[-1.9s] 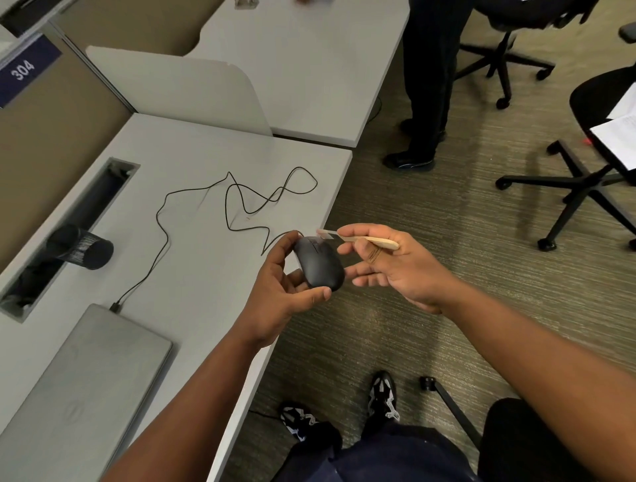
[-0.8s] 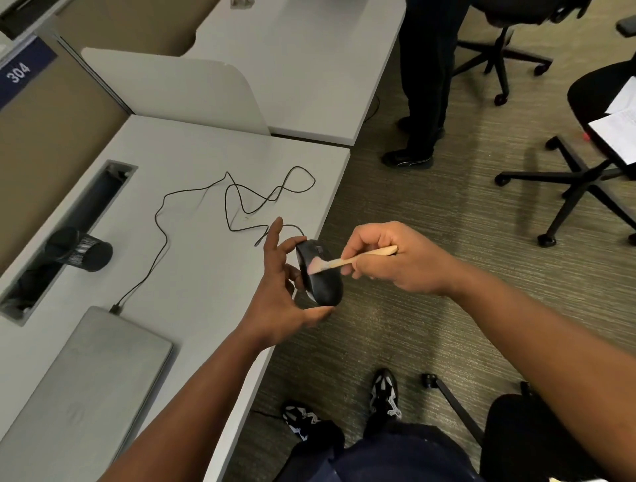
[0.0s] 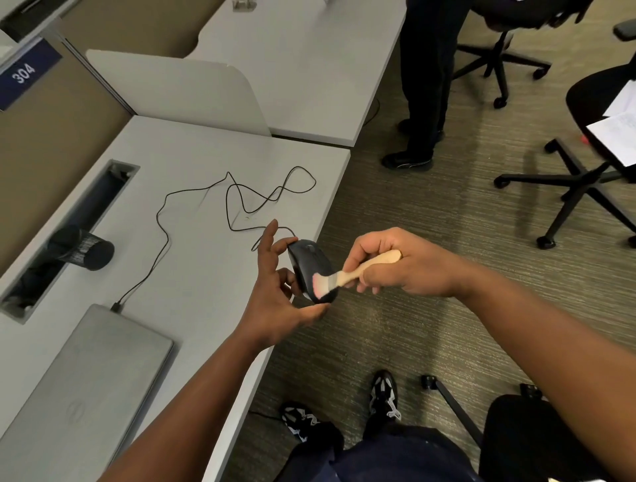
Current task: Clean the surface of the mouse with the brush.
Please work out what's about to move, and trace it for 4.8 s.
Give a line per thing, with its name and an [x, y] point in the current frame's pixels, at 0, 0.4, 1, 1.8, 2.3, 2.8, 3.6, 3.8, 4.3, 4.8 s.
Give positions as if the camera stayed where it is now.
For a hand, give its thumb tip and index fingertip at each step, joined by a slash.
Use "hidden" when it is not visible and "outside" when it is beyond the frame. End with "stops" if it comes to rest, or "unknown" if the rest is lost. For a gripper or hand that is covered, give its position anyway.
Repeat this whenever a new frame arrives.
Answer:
black wired mouse: [312, 270] [313, 273] [314, 270] [311, 266] [312, 275] [319, 279] [320, 287] stops
small wooden-handled brush: [356, 272] [352, 265] [365, 280] [366, 255] [367, 244] [354, 238] [350, 256] [346, 233] [344, 238] [347, 239]
left hand: [329, 311]/[286, 223] [330, 313]/[287, 224] [332, 311]/[286, 225] [328, 307]/[281, 226] [325, 314]/[286, 233] [330, 319]/[295, 234] [337, 330]/[306, 241] [341, 330]/[310, 240] [341, 331]/[311, 241] [336, 329]/[309, 242]
right hand: [363, 279]/[349, 277] [357, 278]/[341, 268] [373, 285]/[355, 284] [376, 252]/[367, 249] [372, 241]/[367, 241] [356, 242]/[348, 239] [347, 236]/[345, 250] [344, 224]/[339, 240] [342, 226]/[338, 241] [344, 231]/[341, 247]

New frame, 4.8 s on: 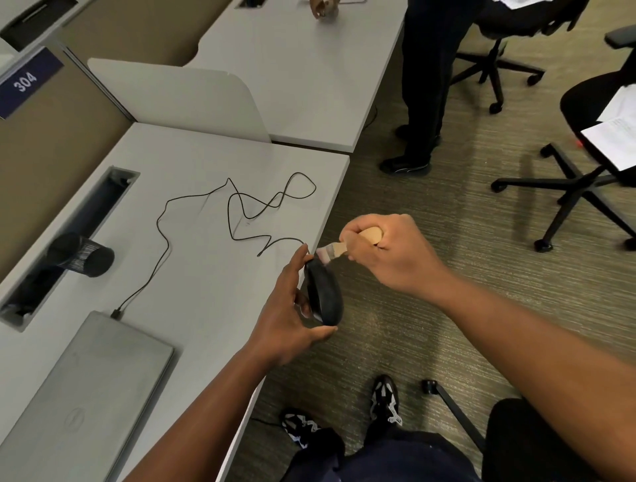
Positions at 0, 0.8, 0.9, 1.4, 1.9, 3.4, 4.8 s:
small wooden-handled brush: [349, 244] [357, 243] [363, 252] [362, 246] [361, 244] [358, 262] [359, 245]
left hand: [337, 334]/[310, 247] [336, 335]/[307, 248] [335, 334]/[304, 247] [336, 329]/[306, 244] [338, 327]/[310, 242] [336, 332]/[293, 239] [340, 326]/[304, 240]
right hand: [345, 237]/[342, 252] [360, 236]/[354, 241] [364, 243]/[359, 248] [362, 239]/[357, 245] [362, 235]/[355, 241] [353, 256]/[350, 261] [358, 242]/[352, 247]

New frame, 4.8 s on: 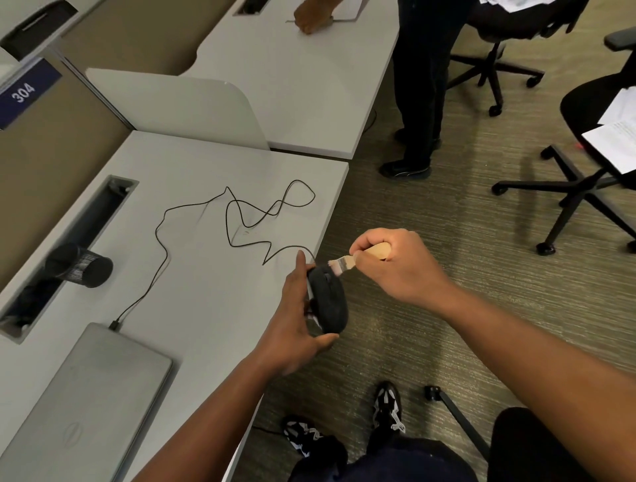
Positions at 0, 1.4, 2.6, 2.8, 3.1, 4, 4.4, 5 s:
black wired mouse: [327, 298] [324, 300] [329, 303] [330, 307] [330, 312] [328, 307] [327, 305] [323, 302]
small wooden-handled brush: [359, 258] [357, 263] [359, 257] [350, 267] [355, 274] [357, 292] [347, 282] [349, 286]
left hand: [340, 340]/[302, 252] [338, 344]/[310, 265] [339, 351]/[320, 267] [341, 353]/[323, 268] [341, 355]/[322, 271] [340, 351]/[317, 268] [339, 345]/[317, 266] [337, 342]/[311, 264]
right hand: [357, 255]/[352, 260] [357, 263]/[352, 269] [356, 264]/[349, 259] [348, 278]/[343, 276] [349, 282]/[349, 283] [350, 295]/[354, 300] [347, 289]/[343, 296] [352, 293]/[341, 298]

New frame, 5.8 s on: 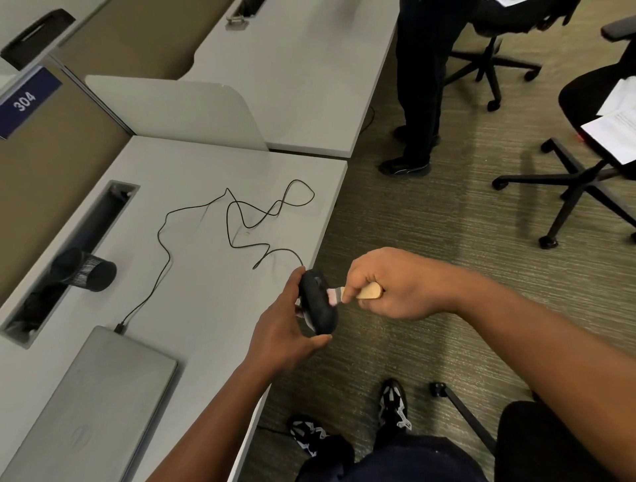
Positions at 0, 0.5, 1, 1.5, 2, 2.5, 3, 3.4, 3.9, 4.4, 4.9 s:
black wired mouse: [317, 301] [319, 303] [322, 307] [322, 306] [320, 304] [315, 297] [311, 286] [314, 284] [311, 281] [299, 270] [293, 270]
small wooden-handled brush: [354, 293] [346, 294] [350, 270] [361, 266] [366, 259] [365, 254] [358, 272] [353, 249] [354, 249] [353, 267] [347, 251]
left hand: [335, 341]/[305, 265] [338, 343]/[309, 268] [333, 349]/[310, 271] [334, 350]/[312, 270] [333, 350]/[310, 270] [328, 344]/[302, 268] [327, 331]/[294, 264] [323, 328]/[305, 261] [320, 319]/[307, 265] [309, 293]/[301, 263] [298, 287]/[307, 266]
right hand: [359, 297]/[341, 300] [352, 303]/[336, 309] [357, 275]/[342, 275] [368, 270]/[352, 271] [369, 267]/[360, 263] [370, 262]/[362, 257] [366, 277]/[356, 277] [361, 254]/[351, 251] [362, 253]/[352, 250] [360, 269]/[349, 265] [354, 256]/[344, 251]

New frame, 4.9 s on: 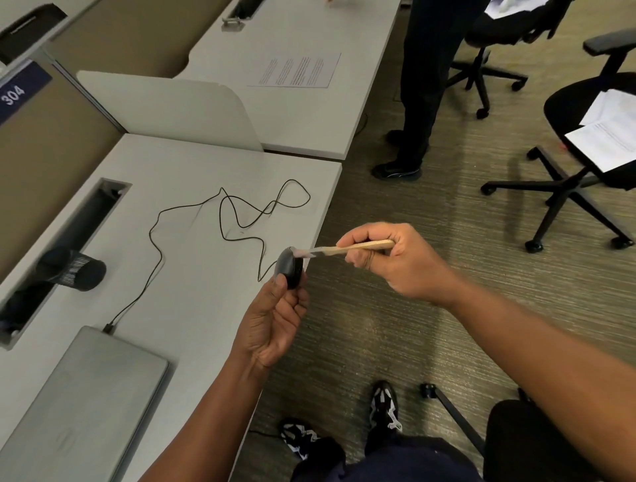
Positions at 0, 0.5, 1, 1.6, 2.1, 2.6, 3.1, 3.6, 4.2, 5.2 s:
black wired mouse: [289, 267] [285, 263] [296, 280] [316, 283] [322, 290] [320, 293] [321, 297] [318, 292] [313, 289] [262, 279]
small wooden-handled brush: [344, 249] [338, 263] [353, 238] [348, 248] [340, 245] [344, 251] [347, 235] [336, 239] [337, 239] [289, 232]
left hand: [295, 284]/[303, 264] [293, 282]/[299, 264] [303, 309]/[306, 266] [328, 326]/[305, 251] [328, 330]/[312, 255] [327, 331]/[308, 256] [328, 336]/[310, 257] [326, 330]/[303, 252] [322, 326]/[300, 258] [285, 305]/[249, 258]
right hand: [351, 254]/[341, 249] [347, 264]/[336, 262] [360, 239]/[352, 237] [354, 244]/[347, 245] [346, 238]/[341, 240] [340, 243]/[339, 247] [345, 231]/[340, 233] [337, 237]/[332, 236] [338, 239]/[332, 237] [270, 268]/[278, 242]

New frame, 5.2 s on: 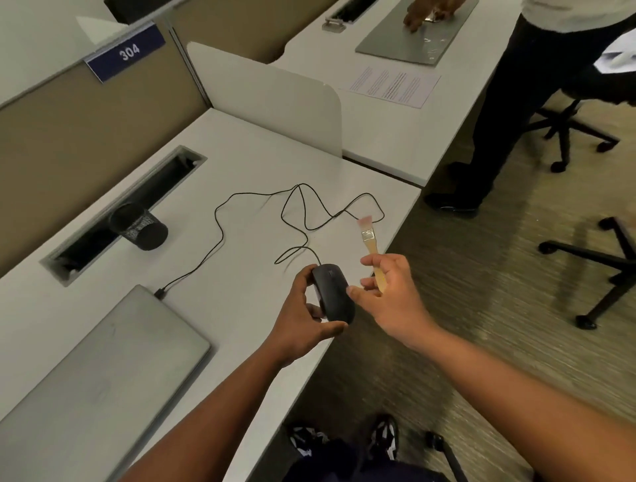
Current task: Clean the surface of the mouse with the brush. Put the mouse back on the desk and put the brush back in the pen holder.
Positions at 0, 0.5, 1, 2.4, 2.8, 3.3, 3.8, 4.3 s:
black wired mouse: [333, 294] [305, 267] [308, 249] [288, 244] stops
small wooden-handled brush: [375, 254] [328, 238] [324, 220] [293, 216] [292, 218] [261, 197] [155, 197] [129, 212]
left hand: [349, 327]/[322, 268] [319, 304]/[294, 253] [295, 271]/[290, 243] [274, 249]/[279, 241] [273, 249]/[275, 241] [236, 259]/[234, 246] [144, 302]/[140, 292] [138, 303]/[126, 295]
right hand: [347, 287]/[359, 261] [295, 288]/[317, 245] [309, 267]/[319, 229] [293, 261]/[295, 230] [291, 262]/[293, 231] [274, 211]/[262, 208] [177, 194]/[163, 194] [137, 208]/[124, 206]

